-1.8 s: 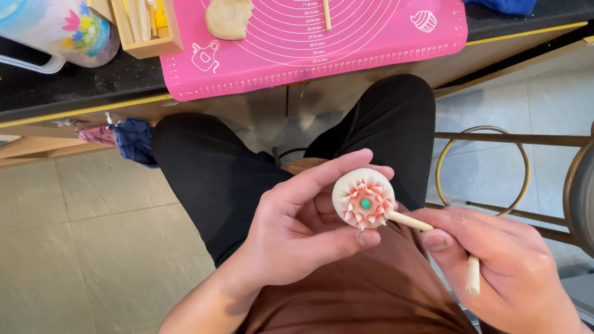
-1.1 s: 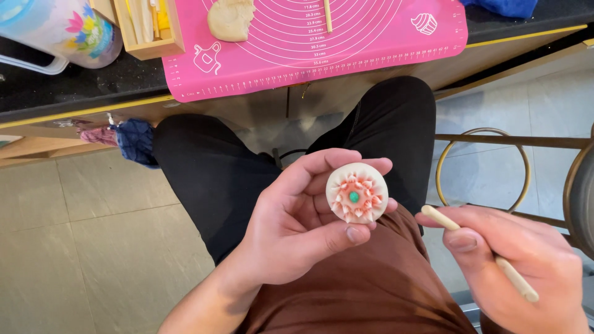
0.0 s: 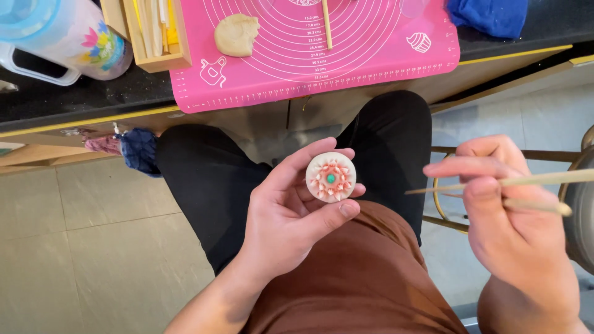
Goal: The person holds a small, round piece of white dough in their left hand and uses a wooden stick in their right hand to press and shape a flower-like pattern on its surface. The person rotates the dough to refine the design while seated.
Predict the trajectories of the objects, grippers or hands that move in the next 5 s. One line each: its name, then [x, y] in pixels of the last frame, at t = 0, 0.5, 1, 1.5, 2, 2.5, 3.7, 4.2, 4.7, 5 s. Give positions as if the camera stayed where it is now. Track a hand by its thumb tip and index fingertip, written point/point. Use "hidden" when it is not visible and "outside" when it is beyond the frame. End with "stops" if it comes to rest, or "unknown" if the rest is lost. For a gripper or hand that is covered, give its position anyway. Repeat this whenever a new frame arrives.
white dough flower with green center: [331, 177] [309, 166] [295, 149] [320, 187] [358, 231] [358, 230] [353, 235] stops
pair of pointed wooden chopsticks: [509, 190] outside [446, 8] [480, 204] [485, 262] [482, 260] [482, 265] [478, 264] [478, 263] [482, 266]
left hand: [354, 211]/[334, 145] [338, 189]/[314, 134] [318, 167]/[296, 123] [352, 218]/[323, 159] [393, 269]/[371, 194] [393, 269]/[374, 192] [388, 273]/[369, 197] [391, 274]/[373, 199] stops
right hand: [483, 178]/[433, 170] outside outside/[415, 13] [582, 203]/[533, 194] [591, 260]/[553, 267] [591, 270]/[542, 264] [579, 269]/[548, 270] [586, 278]/[536, 269] [577, 266]/[539, 270] [583, 286]/[546, 273]

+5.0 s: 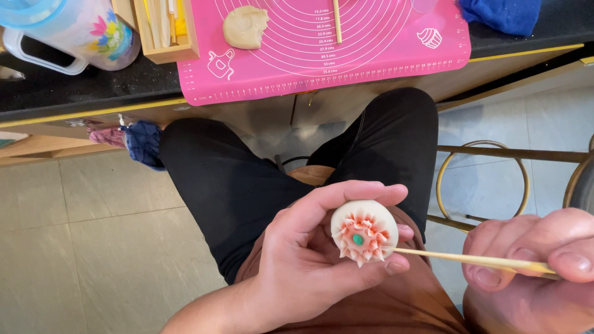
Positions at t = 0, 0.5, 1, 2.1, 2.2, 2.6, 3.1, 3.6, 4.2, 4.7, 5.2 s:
white dough flower with green center: [364, 232] [364, 231] [354, 223] [355, 214] [354, 215] [340, 206] [326, 191] [317, 185] [353, 214] stops
pair of pointed wooden chopsticks: [492, 263] [484, 258] [514, 268] [507, 245] [504, 243] [500, 199] outside [532, 30] [500, 232] [491, 228] [486, 225]
left hand: [400, 268]/[386, 193] [399, 267]/[386, 194] [391, 256]/[369, 185] [393, 243]/[364, 179] [393, 242]/[362, 179] [378, 229]/[346, 173] [361, 207]/[330, 161] [353, 203]/[320, 156] [392, 241]/[356, 170] [399, 242]/[365, 177] [393, 242]/[361, 176]
right hand: outside/[558, 270] outside/[548, 268] [579, 269]/[554, 270] outside/[562, 241] outside/[554, 236] outside/[560, 195] outside/[428, 32] outside/[483, 17] [588, 219]/[528, 221] [580, 214]/[524, 218] [562, 210]/[514, 219]

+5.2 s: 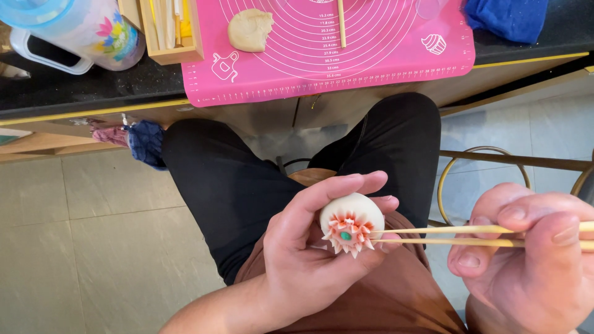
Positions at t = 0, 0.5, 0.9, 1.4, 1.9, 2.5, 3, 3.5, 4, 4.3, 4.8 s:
pair of pointed wooden chopsticks: [484, 236] [482, 235] [482, 235] [484, 233] [484, 237] [483, 243] [481, 256] [483, 262] [482, 265] [482, 266] [484, 269]
right hand: [561, 223]/[513, 230] [561, 225]/[512, 230] [555, 219]/[509, 223] [549, 211]/[502, 220] [551, 218]/[507, 232] [554, 228]/[506, 240] [553, 261]/[521, 252] [557, 251]/[541, 265] [566, 271]/[543, 274] [569, 272]/[543, 274] [572, 276]/[544, 276]

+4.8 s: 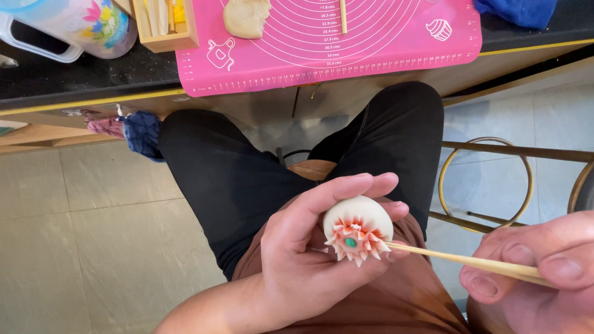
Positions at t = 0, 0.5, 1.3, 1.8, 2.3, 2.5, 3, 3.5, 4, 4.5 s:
white dough flower with green center: [358, 228] [358, 226] [355, 191] [359, 204] [363, 209] [366, 214] [368, 219] [370, 222] stops
pair of pointed wooden chopsticks: [490, 265] [492, 266] [531, 197] [513, 221] [502, 231] [500, 228] [496, 231] [496, 235] stops
left hand: [391, 254]/[369, 183] [392, 253]/[368, 181] [378, 236]/[356, 154] [388, 234]/[366, 166] [396, 245]/[370, 170] [394, 249]/[376, 173] [391, 257]/[378, 175] [397, 259]/[382, 177] stops
right hand: [584, 273]/[554, 272] outside/[561, 271] outside/[571, 183] outside/[543, 209] [591, 221]/[539, 221] [588, 215]/[534, 219] [589, 222]/[531, 223] outside/[546, 227] [589, 227]/[539, 226] outside/[545, 229]

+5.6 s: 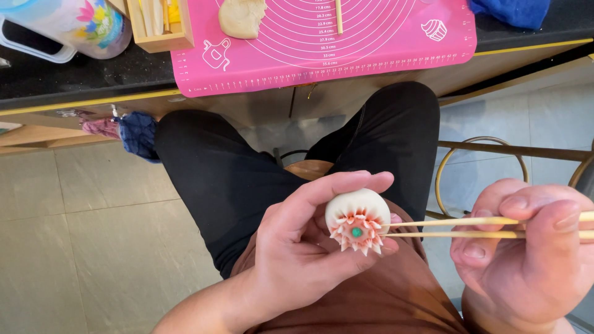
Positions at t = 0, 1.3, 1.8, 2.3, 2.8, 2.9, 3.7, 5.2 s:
white dough flower with green center: [357, 221] [356, 222] [357, 223] [357, 221] [356, 218] [356, 217] [349, 204] [351, 149]
pair of pointed wooden chopsticks: [490, 227] [487, 228] [488, 229] [487, 235] [488, 237] [488, 237] [484, 231] [579, 78]
left hand: [383, 254]/[366, 178] [379, 251]/[364, 180] [383, 253]/[364, 182] [385, 252]/[363, 179] [382, 246]/[362, 178] [382, 245]/[362, 176] [379, 238]/[356, 164] [378, 180]/[345, 108]
right hand: [562, 208]/[513, 215] [556, 203]/[510, 216] [552, 207]/[509, 219] [564, 222]/[514, 230] [557, 225]/[520, 241] [551, 224]/[523, 240] [567, 231]/[533, 231] [593, 58]/[579, 64]

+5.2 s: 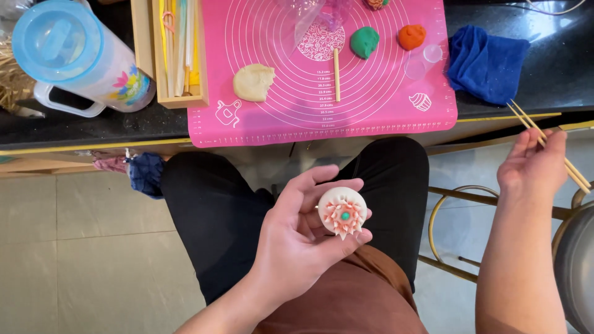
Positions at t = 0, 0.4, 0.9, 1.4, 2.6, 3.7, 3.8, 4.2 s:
white dough flower with green center: [343, 212] [364, 247] [364, 290] [366, 287] [364, 294] stops
pair of pointed wooden chopsticks: [548, 146] [522, 251] outside [490, 332] [483, 332] [483, 327] stops
left hand: [366, 241]/[338, 175] [382, 289]/[375, 214] outside/[371, 247] outside/[372, 245] outside/[373, 250] stops
right hand: [559, 130]/[548, 134] [593, 261]/[569, 255] outside outside/[524, 331] outside outside/[528, 329] outside/[525, 328] outside/[523, 323]

